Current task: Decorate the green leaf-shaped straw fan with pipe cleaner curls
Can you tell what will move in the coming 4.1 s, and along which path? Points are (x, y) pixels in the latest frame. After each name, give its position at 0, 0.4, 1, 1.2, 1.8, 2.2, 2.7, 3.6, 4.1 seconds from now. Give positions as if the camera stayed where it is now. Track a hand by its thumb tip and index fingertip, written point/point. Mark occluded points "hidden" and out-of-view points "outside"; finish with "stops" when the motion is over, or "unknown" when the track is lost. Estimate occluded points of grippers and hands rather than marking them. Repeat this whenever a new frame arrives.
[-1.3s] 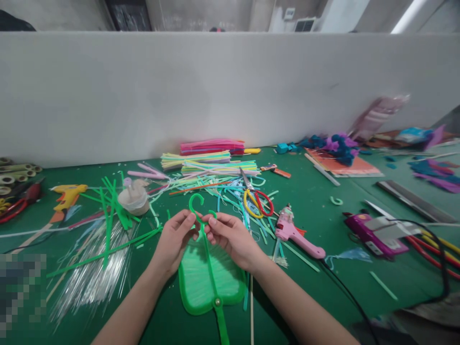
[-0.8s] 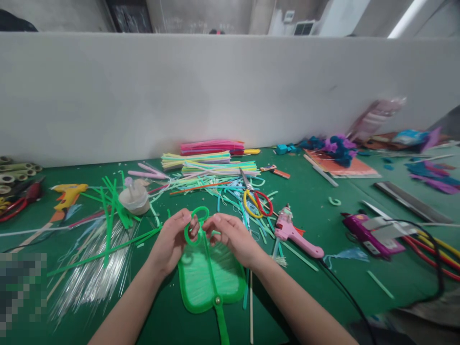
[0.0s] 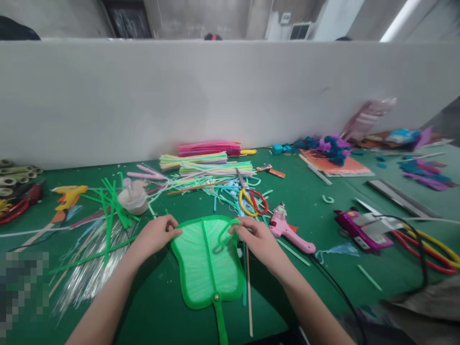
green leaf-shaped straw fan: (210, 262) (208, 256) (186, 252) (198, 237) (203, 233) stops
curled green pipe cleaner: (225, 236) (239, 234) (190, 254) (205, 244) (196, 248) (198, 246) (201, 254) (201, 256) (205, 256)
left hand: (185, 232)/(176, 231) (180, 221)/(176, 220) (176, 223)/(183, 219) (188, 215)/(190, 213) (192, 240)/(190, 250) (191, 241)/(188, 252) (196, 249)/(195, 253) (194, 257)/(202, 246) (195, 257)/(202, 247)
right hand: (233, 225)/(232, 234) (245, 227)/(245, 234) (192, 224)/(198, 241) (208, 222)/(215, 235) (193, 240)/(197, 247) (199, 251)/(198, 241) (208, 262)/(206, 264) (209, 259)/(205, 255) (219, 255)/(216, 256)

